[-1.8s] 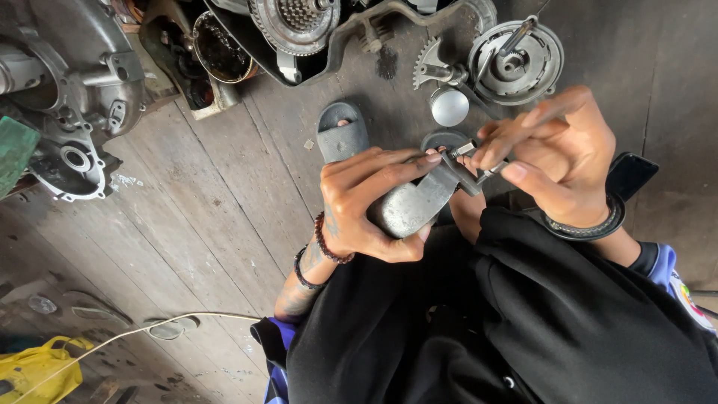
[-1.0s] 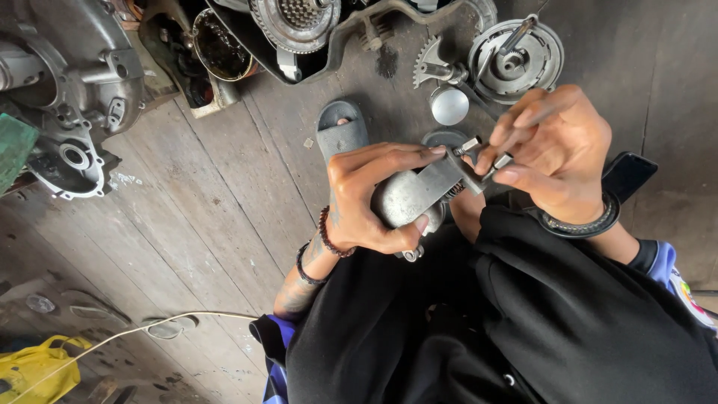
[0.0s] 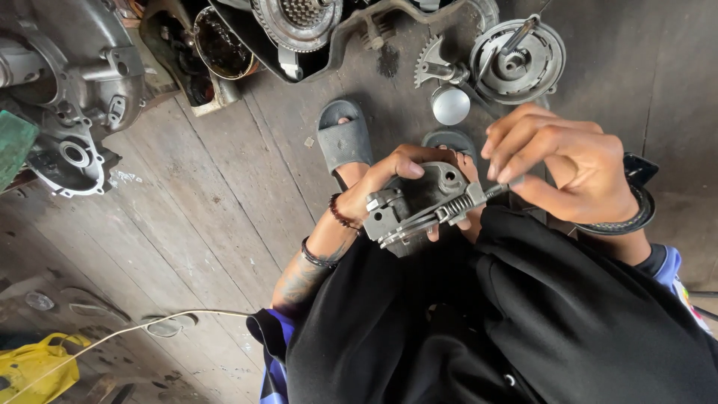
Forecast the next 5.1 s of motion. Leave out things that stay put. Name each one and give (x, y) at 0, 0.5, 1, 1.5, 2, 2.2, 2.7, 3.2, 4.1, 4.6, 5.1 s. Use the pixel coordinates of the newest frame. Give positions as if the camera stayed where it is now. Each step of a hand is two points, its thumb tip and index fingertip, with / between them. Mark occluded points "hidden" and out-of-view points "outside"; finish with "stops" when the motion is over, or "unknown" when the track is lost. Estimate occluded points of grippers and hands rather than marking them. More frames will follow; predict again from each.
metal gear selector housing: (422, 204) (418, 204) (419, 207) (420, 208) (396, 195) (395, 196) (409, 163) (404, 127) (396, 117) (391, 112) (395, 111)
small metal adjuster bolt: (507, 184) (508, 180) (511, 186) (513, 185) hidden hidden hidden (493, 128) (440, 91) (431, 87) (415, 104)
left hand: (414, 168)/(462, 173) (412, 168)/(459, 178) (410, 172)/(463, 176) (409, 174)/(462, 177) (384, 160)/(442, 166) (383, 158)/(440, 166) (403, 141)/(432, 130) (404, 145)/(395, 113) (410, 119)/(390, 103) (398, 117)/(393, 104) (396, 135)/(392, 92)
right hand: (503, 188)/(511, 179) (503, 208)/(500, 163) (508, 198)/(495, 180) (497, 200)/(504, 199) (579, 73)/(559, 59) (572, 105)/(569, 110) (505, 163)/(514, 155) (492, 131)/(492, 124) (448, 99)/(441, 84) (432, 93)/(436, 86) (423, 104)/(422, 100)

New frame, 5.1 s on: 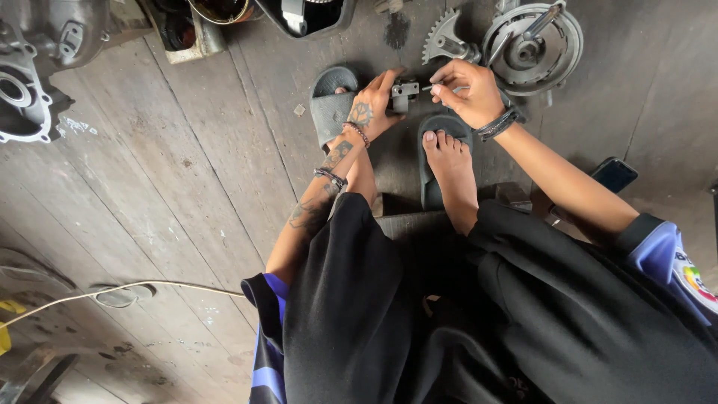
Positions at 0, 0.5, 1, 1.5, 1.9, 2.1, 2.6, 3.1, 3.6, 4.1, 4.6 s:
metal gear selector housing: (403, 94) (411, 105) (473, 386) outside outside outside outside outside outside outside outside
small metal adjuster bolt: (429, 89) (454, 60) (578, 293) hidden outside outside outside outside outside hidden hidden
left hand: (399, 120)/(404, 74) (425, 127)/(428, 87) outside/(527, 292) outside outside outside outside outside outside outside outside
right hand: (437, 90)/(437, 85) (454, 62)/(448, 52) (588, 303)/(558, 252) unknown

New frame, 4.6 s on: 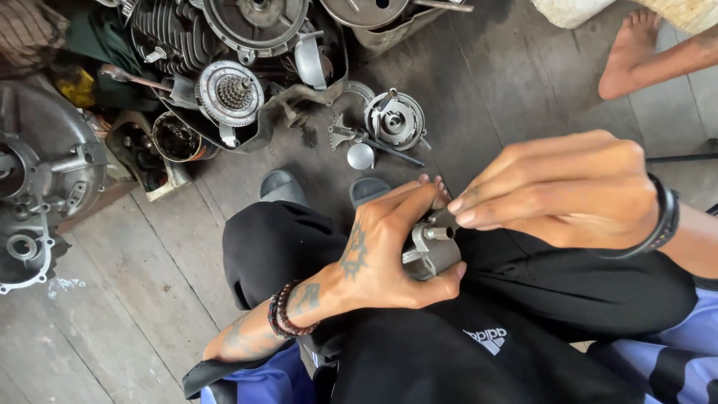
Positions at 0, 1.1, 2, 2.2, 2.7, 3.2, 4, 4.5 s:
metal gear selector housing: (432, 249) (422, 248) (425, 240) (432, 233) stops
small metal adjuster bolt: hidden (467, 215) (463, 205) (460, 200) (471, 198) (477, 200) hidden hidden
left hand: (453, 266)/(445, 210) (441, 270)/(431, 228) (440, 263)/(434, 219) (450, 258)/(442, 213) (453, 250)/(451, 209) (454, 252)/(446, 217) (453, 255)/(451, 211) (454, 251)/(449, 211)
right hand: (475, 225)/(471, 216) (457, 244)/(458, 204) (482, 211)/(467, 180) (465, 207)/(468, 182) (475, 208)/(467, 172) (467, 206)/(466, 195) (489, 224)/(476, 213) (486, 222)/(477, 207)

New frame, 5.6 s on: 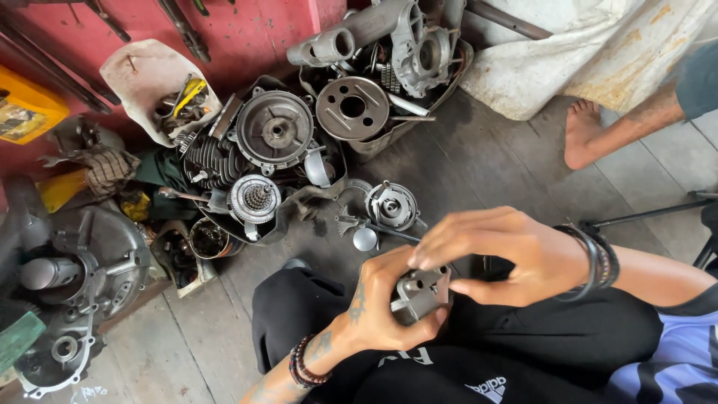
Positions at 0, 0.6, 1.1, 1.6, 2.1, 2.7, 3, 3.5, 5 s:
metal gear selector housing: (420, 296) (420, 288) (415, 287) (414, 287) (413, 283) (410, 284) (407, 285) (407, 284) (406, 279)
small metal adjuster bolt: (442, 272) (442, 265) (431, 260) (431, 258) (436, 253) (434, 253) hidden hidden hidden
left hand: (435, 311)/(426, 277) (434, 306)/(431, 270) (433, 303)/(424, 272) (433, 298)/(428, 269) (431, 297)/(426, 269) (428, 300)/(432, 256) (424, 300)/(426, 260) (423, 297)/(421, 257) (426, 291)/(419, 256)
right hand: (454, 284)/(431, 265) (442, 284)/(426, 258) (433, 276)/(413, 219) (439, 274)/(414, 233) (433, 268)/(418, 239) (431, 272)/(419, 247) (441, 268)/(421, 241) (439, 267)/(424, 241) (432, 263)/(417, 253)

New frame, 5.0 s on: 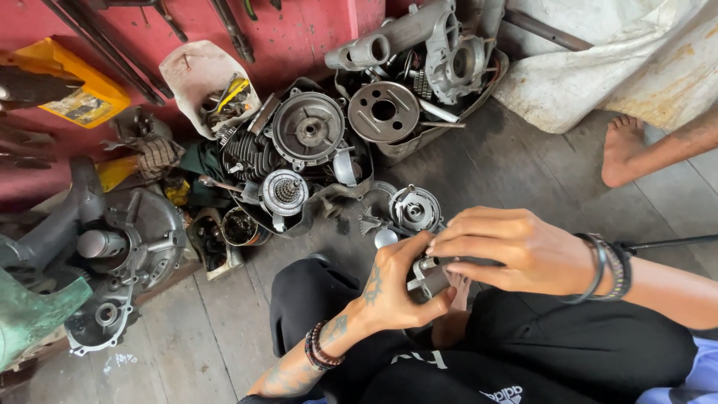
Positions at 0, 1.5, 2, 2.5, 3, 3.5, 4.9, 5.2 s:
metal gear selector housing: (427, 278) (440, 279) (436, 274) (427, 261) (435, 296) hidden (404, 228) (410, 232)
left hand: (447, 292)/(443, 256) (452, 289)/(446, 249) (454, 279)/(444, 242) (441, 276)/(434, 238) (401, 247)/(431, 252) (408, 261)/(447, 247) (383, 216)/(410, 200) (392, 220)/(414, 206)
right hand: (456, 264)/(441, 252) (475, 264)/(464, 249) (476, 251)/(456, 241) (485, 233)/(471, 198) (609, 209)/(597, 173) (537, 220)/(531, 217) (428, 249)/(426, 235) (425, 238)/(429, 232)

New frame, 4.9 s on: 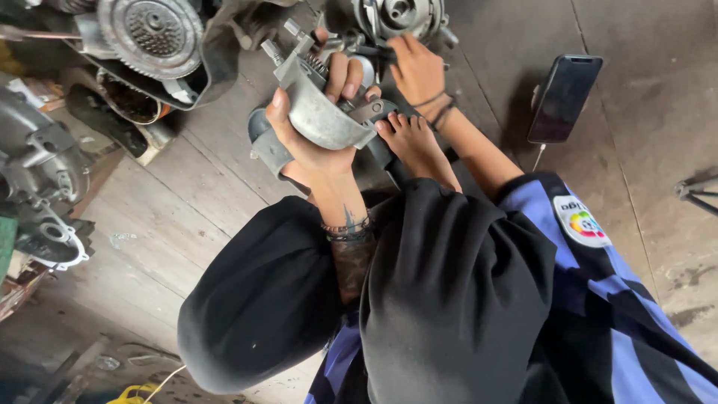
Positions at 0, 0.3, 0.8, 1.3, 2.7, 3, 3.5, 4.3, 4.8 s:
metal gear selector housing: (323, 103) (339, 102) (354, 97) (375, 130) (339, 120) (341, 126) (308, 134) (317, 119) (321, 121)
dark metal wrench: (379, 53) (394, 55) (394, 93) (438, 86) (407, 121) (405, 126) (391, 126) (374, 147) (381, 145)
left hand: (277, 91)/(325, 33) (299, 90)/(341, 34) (329, 96)/(334, 53) (381, 153)/(385, 85) (350, 149)/(312, 75) (344, 158)/(306, 81) (290, 167)/(254, 101) (259, 117)/(305, 59) (263, 120)/(300, 64)
right hand: (399, 65)/(393, 46) (387, 58)/(393, 49) (401, 94)/(392, 79) (417, 107)/(440, 86) (417, 118)/(422, 123) (407, 123)/(417, 139) (400, 129)/(406, 140) (376, 143)/(379, 153) (381, 153)/(393, 155)

